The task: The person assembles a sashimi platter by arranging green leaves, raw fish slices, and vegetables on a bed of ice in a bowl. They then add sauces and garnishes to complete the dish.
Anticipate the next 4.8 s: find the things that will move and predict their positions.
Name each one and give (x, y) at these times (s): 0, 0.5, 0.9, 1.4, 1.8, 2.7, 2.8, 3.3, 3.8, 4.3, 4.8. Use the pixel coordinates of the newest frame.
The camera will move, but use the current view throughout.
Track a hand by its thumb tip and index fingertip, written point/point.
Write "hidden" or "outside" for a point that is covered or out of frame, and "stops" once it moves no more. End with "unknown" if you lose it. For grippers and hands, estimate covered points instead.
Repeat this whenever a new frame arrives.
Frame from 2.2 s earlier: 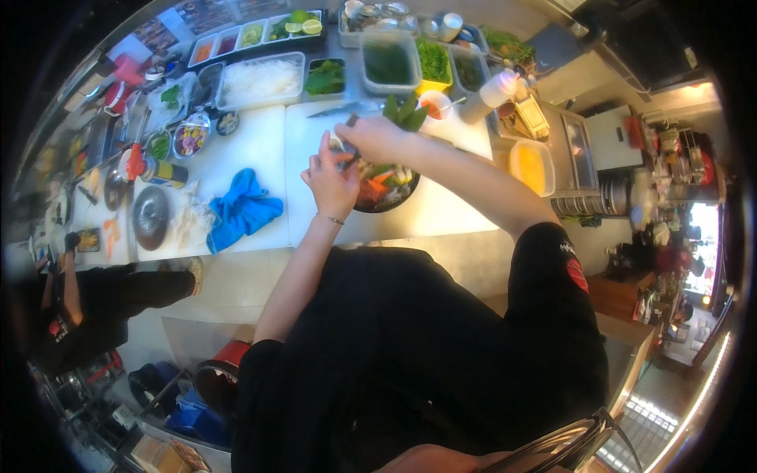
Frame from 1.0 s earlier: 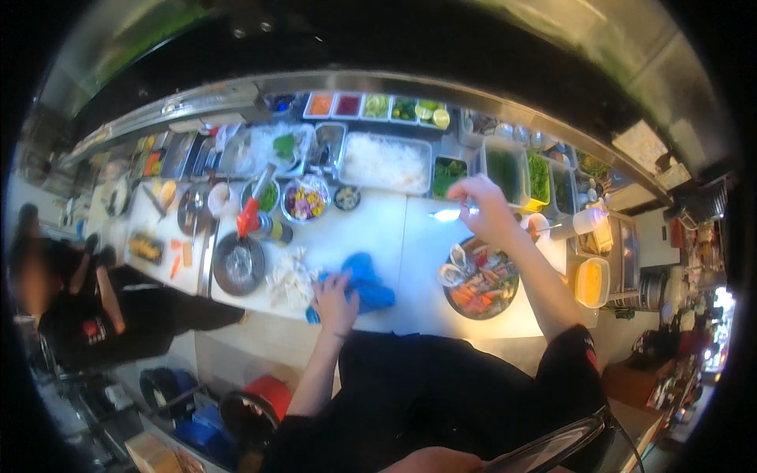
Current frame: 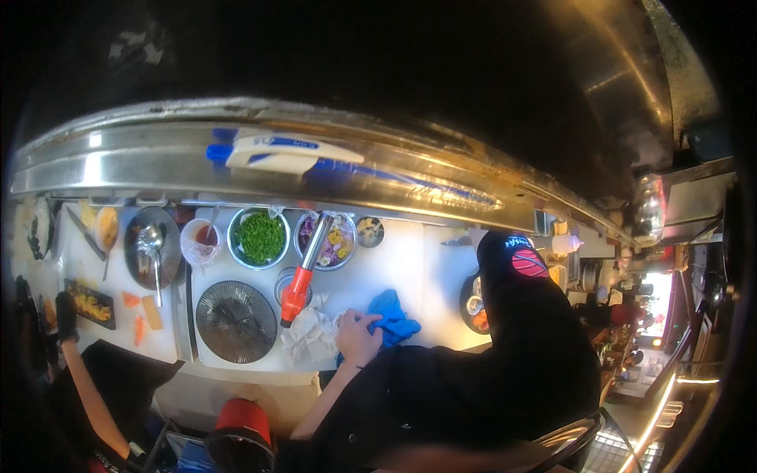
thin cucumber ring: hidden hidden (413, 184) (425, 267) (464, 326) (466, 328) (450, 326) (468, 341) (504, 315) (498, 303) (498, 307)
thin cucumber ring: hidden hidden hidden hidden hidden (370, 248) (410, 292) (468, 338) (502, 316) (496, 305) (496, 309)
left hand: (376, 329)/(379, 320) (379, 326)/(380, 318) (394, 235)/(393, 223) (386, 273)/(383, 264) (364, 238)/(358, 228) (369, 253)/(366, 248) (408, 293)/(407, 288) (468, 341)/(466, 323) (485, 339)/(489, 323) (489, 327)/(495, 317) (486, 326)/(490, 318)
right hand: (456, 191)/(454, 184) (430, 141)/(430, 138) (423, 185)/(420, 183) (430, 268)/(430, 262) (453, 326)/(453, 324) (455, 328)/(454, 324) (456, 327)/(453, 321) (471, 341)/(468, 337) (506, 319)/(508, 316) (501, 309)/(502, 306) (500, 312)/(502, 305)

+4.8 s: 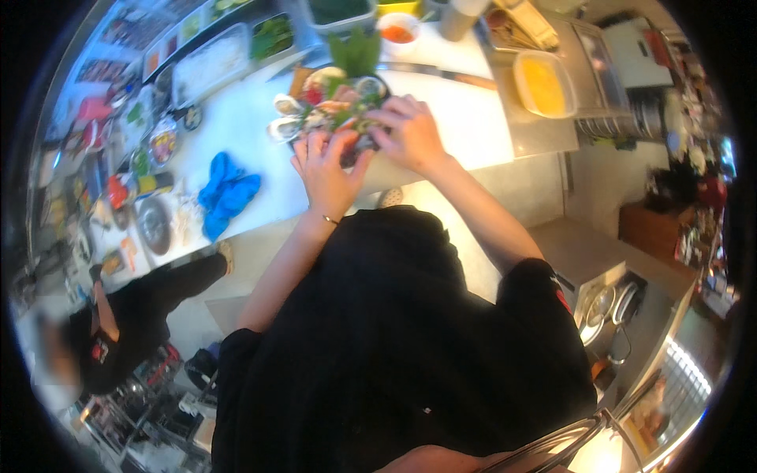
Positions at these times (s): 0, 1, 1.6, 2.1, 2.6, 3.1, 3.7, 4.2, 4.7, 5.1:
blue cloth: (226, 194) (440, 170) (529, 144) (506, 118) (511, 124) stops
crumpled white cloth: (187, 216) (187, 216) (187, 216) (187, 216) (265, 154) (239, 178) (222, 183) stops
green leafy garnish sprig: hidden hidden hidden hidden hidden hidden hidden hidden (324, 43) (293, 86)
left hand: (358, 157)/(349, 143) (384, 191)/(394, 178) (369, 205)/(371, 194) (277, 203)/(269, 192) (285, 162)/(278, 147) (246, 189)/(237, 168) (227, 177)/(203, 166) (260, 150)/(244, 136) (308, 55)/(318, 37) (284, 100)/(297, 87)
right hand: (376, 131)/(372, 119) (442, 168)/(440, 150) (523, 150)/(527, 141) (510, 127)/(520, 113) (394, 141)/(392, 131) (457, 80)/(459, 68) outside outside (322, 27)/(331, 29) (291, 94)/(283, 72)

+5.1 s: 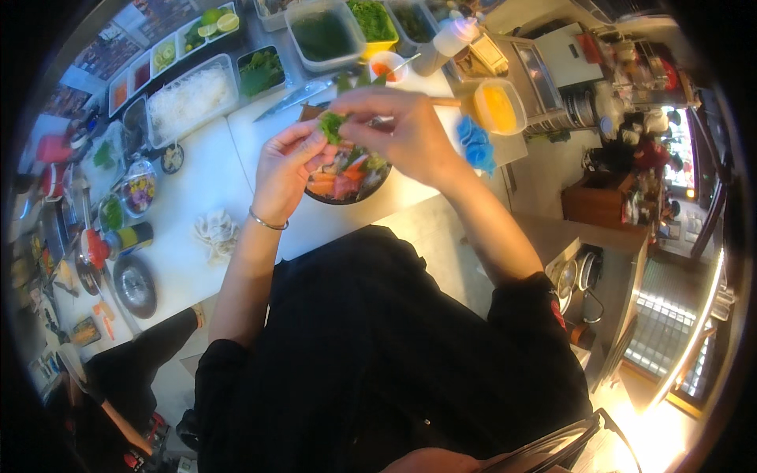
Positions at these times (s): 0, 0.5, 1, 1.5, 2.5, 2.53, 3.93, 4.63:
green leafy garnish sprig: (331, 127) (335, 217) (352, 188) (346, 210) (324, 157) (324, 157) hidden hidden
left hand: (314, 139)/(323, 127) (321, 225)/(323, 212) (301, 228)/(299, 217) (338, 218)/(337, 212) (274, 233)/(273, 230) (274, 233)/(273, 231) (233, 236)/(231, 236) (183, 202)/(180, 195)
right hand: (343, 136)/(332, 113) (345, 223)/(343, 217) (353, 198)/(352, 198) (350, 216)/(350, 211) (339, 174)/(336, 171) (340, 174)/(336, 170) (296, 208)/(279, 208) (156, 152)/(146, 148)

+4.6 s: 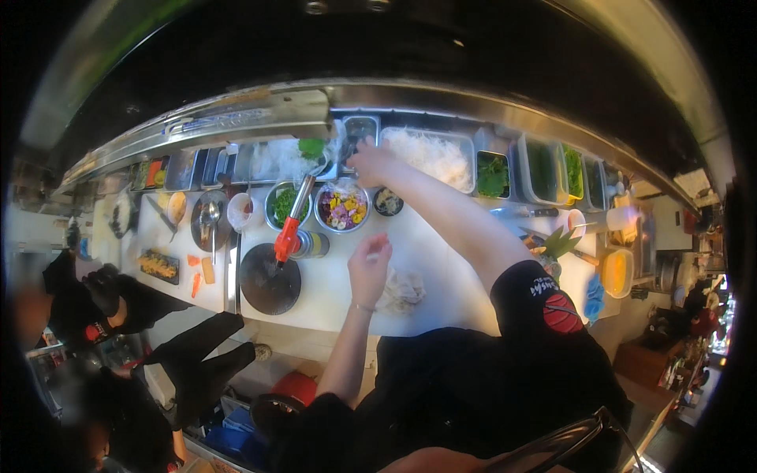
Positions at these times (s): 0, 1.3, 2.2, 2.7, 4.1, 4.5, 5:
black-handled spoon: hidden (649, 283) (617, 286) (631, 283) (536, 261) (543, 285) (641, 290)
small egg yolk: hidden hidden (589, 273) (606, 265) (498, 244) (499, 257) hidden
left hand: (387, 247)/(383, 238) (580, 313)/(587, 304) (607, 296)/(606, 276) (629, 277)/(630, 266) (494, 241)/(495, 234) (481, 240)/(480, 233) (590, 297)/(597, 286)
right hand: (362, 178)/(350, 165) (658, 300)/(654, 294) (628, 292)/(622, 291) (643, 296)/(639, 292) (569, 263)/(560, 262) (553, 297)/(554, 288) (648, 299)/(645, 296)

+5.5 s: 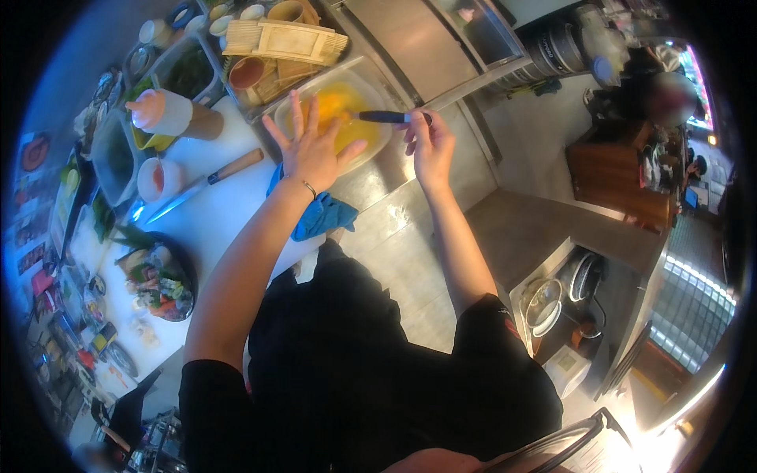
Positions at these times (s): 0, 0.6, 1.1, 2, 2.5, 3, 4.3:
crumpled white cloth: (144, 332) (144, 332) (144, 332) (144, 332) (144, 332) (144, 332) (155, 314)
black-handled spoon: (382, 117) (374, 120) (394, 84) (398, 106) (408, 107) (217, 230) hidden
small egg yolk: hidden (336, 117) (343, 78) (353, 103) (259, 170) (196, 231) hidden
left hand: (362, 145)/(340, 116) (314, 137)/(310, 119) (309, 82)/(319, 68) (328, 156)/(325, 147) (340, 174)/(332, 137) (137, 312)/(131, 306) (155, 315)/(151, 315)
right hand: (415, 113)/(405, 115) (422, 118)/(411, 118) (461, 90)/(444, 88) (457, 106)/(446, 108) (451, 109)/(443, 107) (247, 219)/(243, 219) (84, 268)/(90, 265)

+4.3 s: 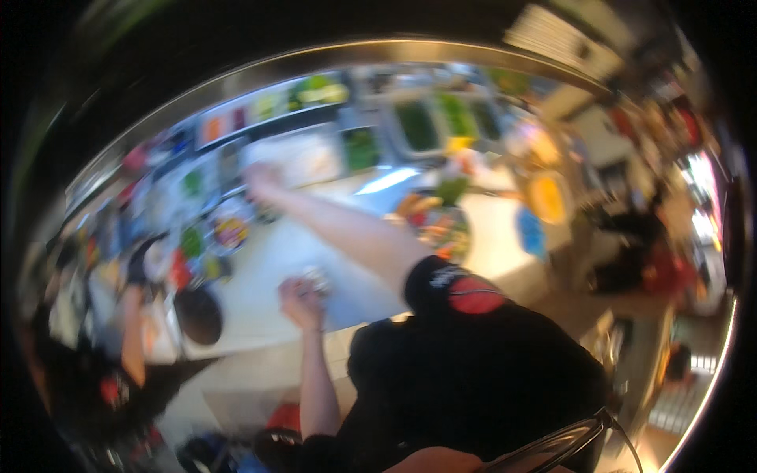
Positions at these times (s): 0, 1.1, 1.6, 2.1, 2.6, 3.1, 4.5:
crumpled white cloth: (311, 283) (299, 282) (315, 275) (316, 276) (317, 275) (317, 275) (381, 239)
sauce squeeze bottle with pink cap: (516, 136) (561, 195) (431, 269) (431, 255) (430, 246) (429, 271) (514, 140)
left hand: (309, 284)/(302, 282) (297, 282)/(289, 273) (313, 272)/(308, 261) (318, 270)/(313, 260) (319, 270)/(315, 261) (318, 268)/(313, 259) (347, 254)/(345, 234)
right hand: (243, 179)/(248, 185) (554, 198)/(570, 163) (420, 281)/(434, 250) (426, 273)/(443, 242) (408, 264)/(441, 234) (433, 290)/(439, 260) (500, 139)/(520, 124)

